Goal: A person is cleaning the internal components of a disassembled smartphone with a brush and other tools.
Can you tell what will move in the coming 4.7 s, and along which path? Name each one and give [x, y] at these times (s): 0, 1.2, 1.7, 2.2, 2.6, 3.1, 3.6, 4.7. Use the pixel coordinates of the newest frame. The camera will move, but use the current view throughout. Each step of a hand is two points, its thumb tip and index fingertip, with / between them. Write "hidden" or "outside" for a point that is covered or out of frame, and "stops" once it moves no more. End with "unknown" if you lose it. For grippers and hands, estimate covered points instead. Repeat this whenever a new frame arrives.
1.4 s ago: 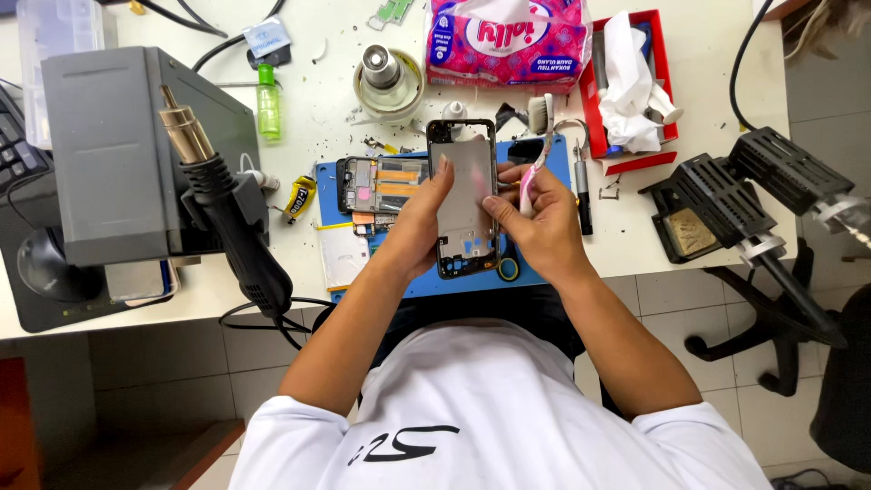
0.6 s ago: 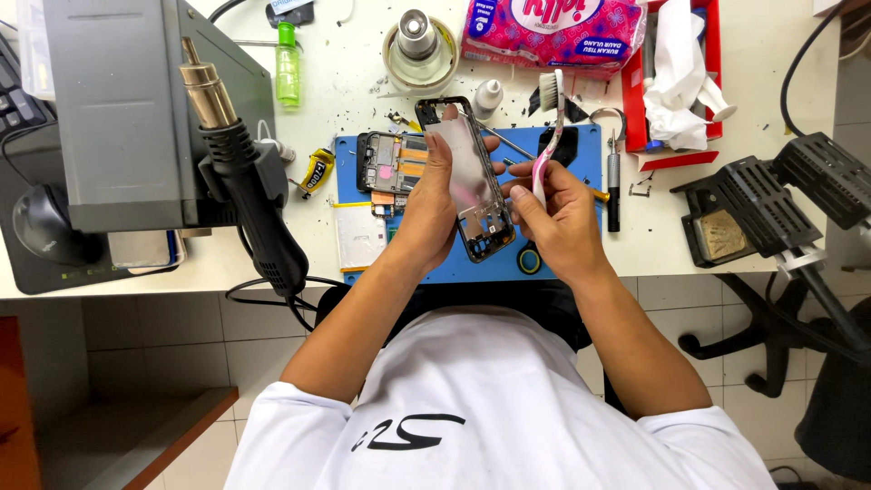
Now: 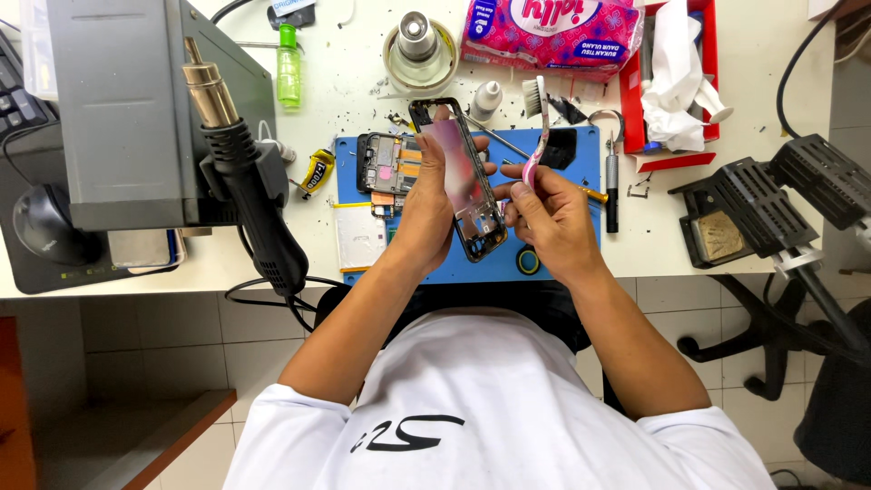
black phone frame with metal plate: [459, 178] [394, 164] [405, 163] [361, 170] [459, 203] [461, 199] [467, 202] [461, 211]
pink and white toothbrush: [532, 163] [431, 158] [452, 196] [488, 203] [495, 207] stops
green metal tweezers: hidden hidden [540, 180] [540, 180] [540, 180] [551, 186] [587, 177] [559, 186]
left hand: [428, 147]/[461, 122] [357, 134]/[414, 118] [361, 130]/[396, 97] [308, 141]/[363, 107] [439, 164]/[471, 155] [443, 152]/[486, 156] [451, 159]/[482, 156] [450, 163]/[497, 170]
right hand: [516, 185]/[500, 173] [499, 178]/[485, 146] [508, 206]/[495, 185] [512, 218]/[502, 209] [547, 200]/[553, 188] [564, 195]/[566, 189] [540, 182]/[551, 174] [521, 175]/[535, 179]

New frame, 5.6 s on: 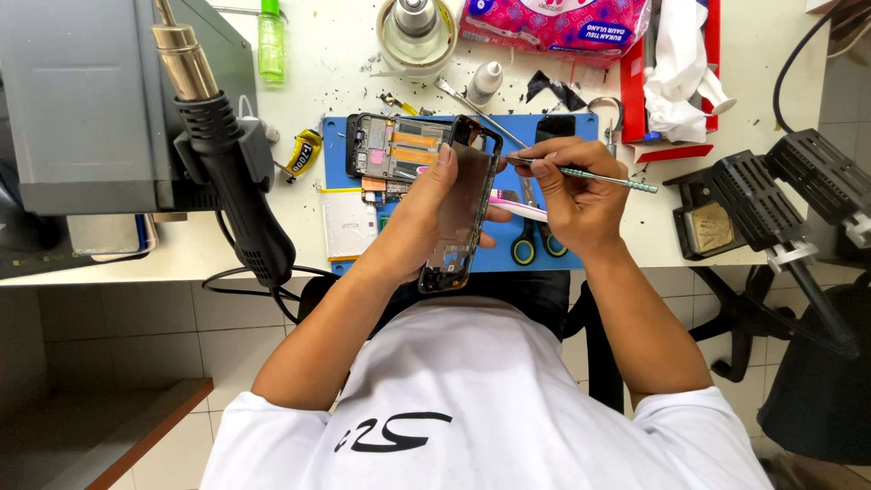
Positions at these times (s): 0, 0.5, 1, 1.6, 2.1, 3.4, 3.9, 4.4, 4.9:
black phone frame with metal plate: [461, 204] [457, 201] [454, 196] [455, 185] [455, 185] [425, 149] [422, 157] [426, 133] [491, 159]
green metal tweezers: [580, 174] [557, 225] [544, 238] [549, 211] [543, 206] [559, 217] [601, 176] [570, 204] [628, 176]
left hand: [454, 152]/[501, 162] [445, 146]/[491, 159] [445, 146]/[479, 148] [451, 145]/[477, 113] [451, 141]/[482, 105] [377, 94]/[452, 81] [369, 93]/[430, 69] [357, 90]/[449, 65] [422, 164]/[409, 88]
right hand: [537, 160]/[546, 165] [505, 207]/[518, 217] [486, 216]/[503, 224] [502, 185]/[519, 194] [500, 179]/[514, 187] [522, 202]/[545, 187] [559, 192]/[573, 194] [531, 190]/[512, 176] [558, 152]/[561, 144]

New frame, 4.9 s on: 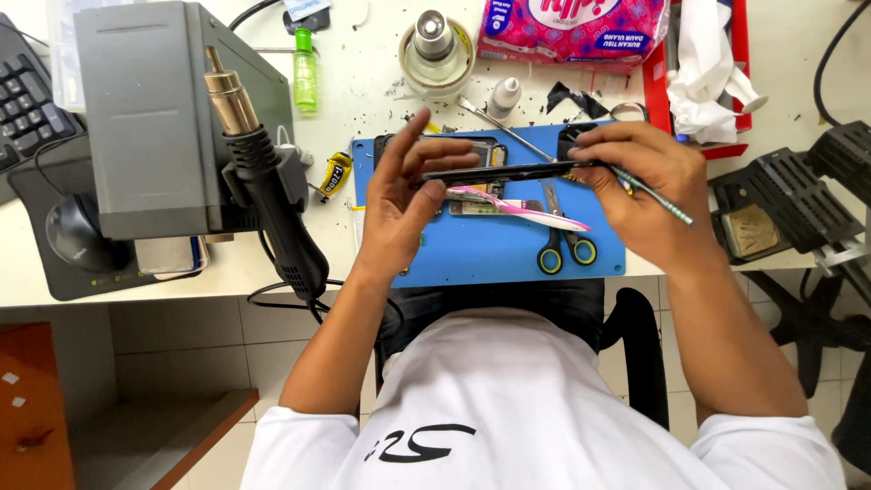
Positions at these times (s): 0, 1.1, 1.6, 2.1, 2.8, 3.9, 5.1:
black phone frame with metal plate: [506, 173] [429, 160] [423, 149] [427, 151] [422, 151] [432, 148] [543, 138]
green metal tweezers: [637, 184] [549, 194] [487, 228] [476, 226] [472, 235] [509, 225] [613, 226]
left hand: [439, 182]/[424, 112] [410, 201]/[422, 178] [414, 189]/[412, 155] [420, 194]/[413, 158] [409, 191]/[407, 158] [405, 197]/[415, 164] [500, 183]/[524, 175]
right hand: [574, 162]/[576, 155] [504, 190]/[508, 180] [446, 209]/[447, 209] [441, 206]/[443, 206] [438, 211]/[437, 211] [461, 197]/[461, 197] [581, 193]/[582, 187]

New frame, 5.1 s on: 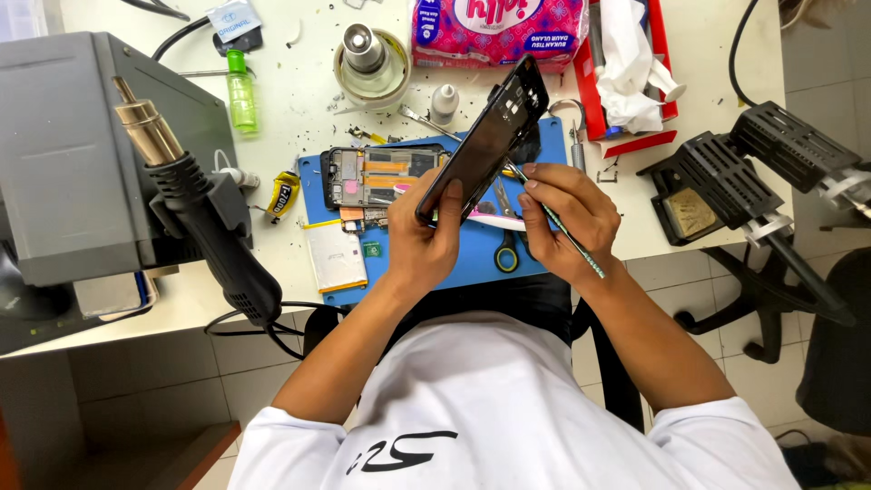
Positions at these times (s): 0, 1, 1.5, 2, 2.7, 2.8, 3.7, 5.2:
black phone frame with metal plate: [483, 142] [467, 139] [469, 150] [471, 151] [480, 157] [483, 157] [494, 170] [498, 134]
green metal tweezers: [557, 222] [618, 154] [581, 138] [575, 136] [574, 137] [574, 137] [572, 131] [573, 139]
left hand: [447, 189]/[469, 179] [432, 175]/[450, 178] [432, 176]/[442, 149] [437, 186]/[436, 148] [442, 185]/[450, 153] [444, 186]/[452, 154] [454, 194]/[469, 166] [489, 135]/[502, 134]
right hand: [523, 192]/[524, 186] [604, 136]/[592, 113] [542, 133]/[553, 116] [520, 139]/[543, 113] [520, 138]/[542, 116] [520, 139]/[543, 116] [519, 135]/[538, 113] [522, 127]/[531, 115]

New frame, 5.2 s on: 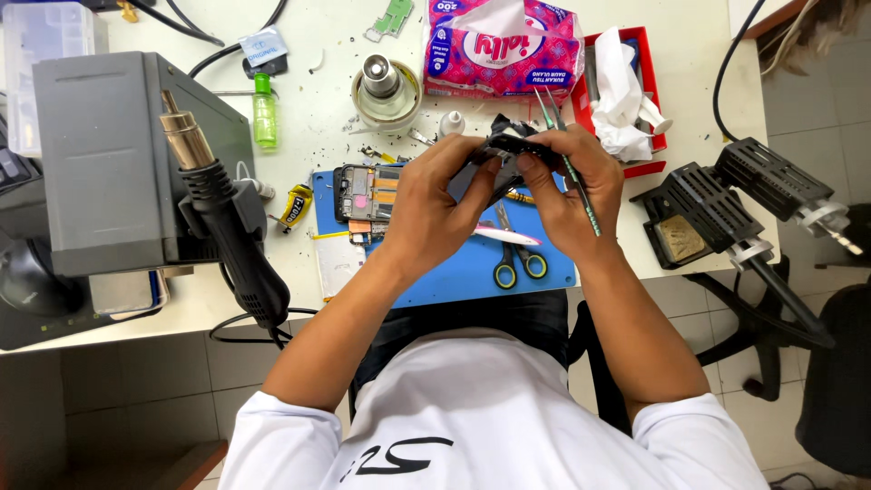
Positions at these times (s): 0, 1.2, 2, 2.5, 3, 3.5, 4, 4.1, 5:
black phone frame with metal plate: [501, 157] [511, 152] [502, 110] [457, 148] [435, 148] [423, 154] [378, 161] [369, 161] [371, 150]
pink and white toothbrush: [480, 229] [480, 229] [480, 229] [480, 229] [480, 229] [480, 229] [484, 218] [477, 208] [392, 120]
green metal tweezers: [569, 163] [613, 140] [551, 170] [535, 180] [531, 186] [521, 181] [528, 183] stops
left hand: [492, 157]/[504, 156] [474, 191]/[448, 202] [462, 178]/[472, 168] [406, 146]/[485, 163] [398, 160]/[472, 162] [395, 173]/[457, 171] [353, 185]/[411, 156] [348, 186]/[402, 154] [360, 173]/[399, 138]
right hand: [522, 151]/[530, 141] [567, 121]/[573, 109] [514, 156]/[519, 150] [487, 172]/[496, 156] [505, 185]/[502, 157] [539, 221]/[507, 190] [499, 229]/[498, 215] [501, 219]/[502, 212] [455, 151]/[439, 122]

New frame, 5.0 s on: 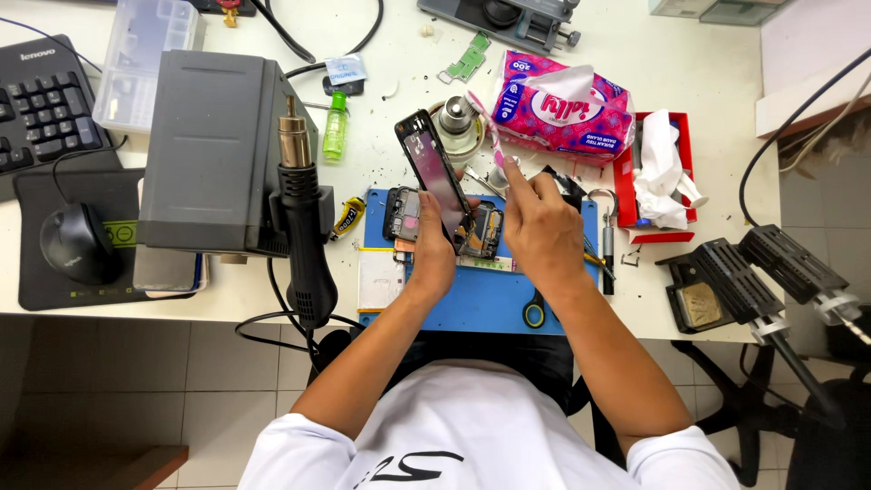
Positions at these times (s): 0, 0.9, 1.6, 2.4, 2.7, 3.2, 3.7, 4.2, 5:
black phone frame with metal plate: [434, 177] [435, 181] [431, 153] [454, 148] [449, 158] [472, 192] [448, 159] [423, 159] [410, 166]
pink and white toothbrush: [499, 157] [484, 154] [519, 227] [535, 234] [524, 237] [535, 232] [538, 236] [524, 250] [491, 268]
left hand: [422, 195]/[459, 170] [424, 209]/[438, 178] [406, 169]/[461, 146] [428, 174]/[491, 147] [424, 185]/[481, 153] [459, 194]/[467, 163] [422, 163]/[476, 138] [370, 166]/[471, 132] [368, 170]/[454, 154]
right hand: [514, 191]/[504, 163] [517, 179]/[504, 154] [521, 242]/[509, 229] [521, 254]/[518, 244] [515, 260]/[512, 252] [522, 253]/[517, 243] [519, 253]/[516, 240] [509, 269]/[503, 256] [488, 290]/[481, 272]

